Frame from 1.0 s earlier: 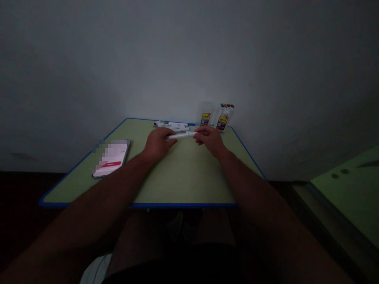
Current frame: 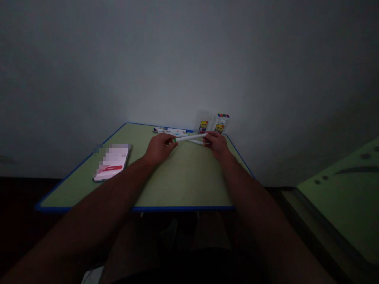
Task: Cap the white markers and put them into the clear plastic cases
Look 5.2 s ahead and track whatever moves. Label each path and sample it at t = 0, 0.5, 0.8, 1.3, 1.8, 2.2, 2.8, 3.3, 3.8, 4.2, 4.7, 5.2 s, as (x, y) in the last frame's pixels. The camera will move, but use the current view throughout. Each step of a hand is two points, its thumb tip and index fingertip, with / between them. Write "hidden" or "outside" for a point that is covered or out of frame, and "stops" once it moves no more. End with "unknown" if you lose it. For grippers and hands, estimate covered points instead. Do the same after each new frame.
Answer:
white marker with green ends: (190, 137) (225, 116) (239, 107) (235, 109) (226, 118) (220, 125) hidden hidden hidden hidden hidden hidden
left hand: (176, 143)/(176, 139) (172, 145)/(172, 142) (172, 146)/(171, 143) (172, 146)/(172, 143) (173, 146)/(172, 143) (173, 146)/(172, 143) (173, 146)/(172, 143) (173, 146)/(172, 143) (172, 145)/(172, 142) (154, 138)/(159, 133) (156, 147)/(159, 142) (166, 150)/(165, 149)
right hand: (204, 134)/(206, 133) (242, 107)/(244, 107) (254, 95)/(258, 94) (248, 95)/(250, 92) (231, 107)/(232, 106) (222, 116)/(226, 116) (220, 116)/(226, 117) (221, 116)/(226, 116) (221, 116)/(219, 117) (205, 138)/(201, 136) (197, 145)/(195, 140) (199, 146)/(195, 142)

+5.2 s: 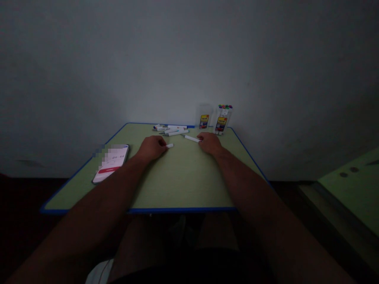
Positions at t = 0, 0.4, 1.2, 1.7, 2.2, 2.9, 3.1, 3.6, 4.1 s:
white marker cap with blue tip: hidden hidden (162, 143) (163, 141) (168, 140) stops
left hand: (167, 147)/(166, 147) (174, 148)/(174, 147) (158, 148)/(163, 141) (160, 143)/(162, 141) (167, 142)/(167, 139) (170, 144)/(170, 139) stops
right hand: (201, 142)/(197, 138) (201, 142)/(197, 139) (198, 144)/(196, 140) (197, 143)/(195, 140) (195, 139)/(194, 138) (195, 141)/(189, 133) (195, 141)/(190, 138) (193, 140)/(192, 138) (191, 143)/(192, 139)

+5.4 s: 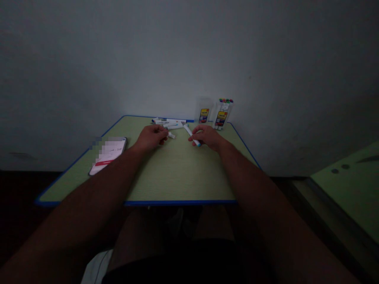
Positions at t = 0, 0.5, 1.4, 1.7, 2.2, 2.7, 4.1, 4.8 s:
white marker with blue end: (191, 134) (191, 134) (191, 134) (191, 134) (191, 134) (188, 137) (186, 138) (183, 135)
left hand: (168, 133)/(167, 135) (169, 133)/(167, 132) (169, 133)/(168, 133) (169, 133)/(167, 133) (166, 129)/(165, 131) (165, 130)/(164, 131) (177, 139)/(173, 135) (174, 136)/(172, 135)
right hand: (190, 138)/(193, 133) (190, 138)/(193, 134) (190, 138)/(194, 134) (190, 139)/(193, 134) (189, 140)/(190, 137) (191, 140)/(190, 139) (191, 141)/(187, 140) (190, 137)/(186, 136)

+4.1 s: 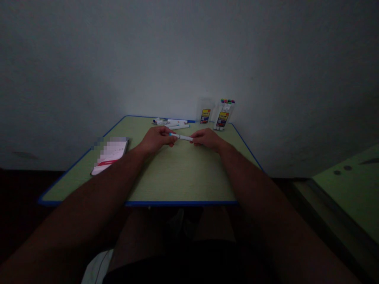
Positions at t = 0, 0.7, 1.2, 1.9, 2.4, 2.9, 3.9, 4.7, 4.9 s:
white marker with blue end: (187, 138) (184, 136) (182, 133) (183, 135) (185, 136) (185, 134) (175, 130) (170, 125) (175, 131)
left hand: (178, 139)/(174, 136) (175, 137)/(173, 135) (170, 137)/(172, 136) (172, 137)/(171, 137) (176, 139)/(173, 139) (176, 135)/(174, 134) (174, 130)/(171, 127) (171, 130)/(169, 126) (175, 136)/(174, 131)
right hand: (192, 142)/(189, 140) (191, 137)/(187, 136) (185, 138)/(186, 131) (192, 138)/(189, 134) (191, 137)/(189, 137) (191, 135)/(190, 135) (192, 136)/(189, 131) (190, 133)/(191, 131) (188, 134)/(189, 130)

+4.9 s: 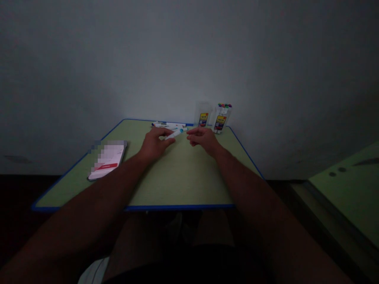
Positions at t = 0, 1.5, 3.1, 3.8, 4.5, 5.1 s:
white marker with blue end: (173, 135) (237, 101) (230, 114) hidden hidden hidden
left hand: (173, 139)/(172, 134) (171, 144)/(171, 140) (171, 146)/(172, 141) (171, 146)/(172, 142) (163, 142)/(164, 142) (168, 144)/(173, 137)
right hand: (186, 137)/(187, 134) (254, 92)/(259, 90) (234, 102)/(235, 101) (235, 103)/(234, 103) (193, 132)/(190, 132) (187, 140)/(184, 140)

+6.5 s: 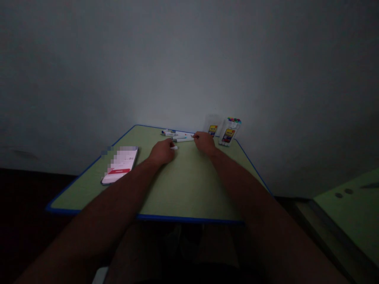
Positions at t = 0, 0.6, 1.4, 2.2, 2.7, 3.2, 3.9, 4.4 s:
white marker with teal end: (185, 140) (184, 140) (196, 143) (206, 149) (205, 150) (205, 150) (204, 149) (201, 152)
white marker cap: (175, 148) (173, 148) hidden hidden (166, 143) (166, 143) (166, 143) hidden
left hand: (171, 151)/(173, 148) (170, 150)/(172, 148) (169, 150)/(171, 149) (178, 151)/(178, 148) (189, 145)/(189, 139) (191, 145)/(191, 137) (188, 144)/(186, 143) (184, 156)/(183, 153)
right hand: (195, 138)/(192, 138) (191, 139)/(186, 136) (195, 141)/(195, 144) (205, 147)/(202, 149) (204, 148)/(202, 149) (204, 147)/(201, 149) (203, 148)/(201, 149) (199, 149)/(198, 148)

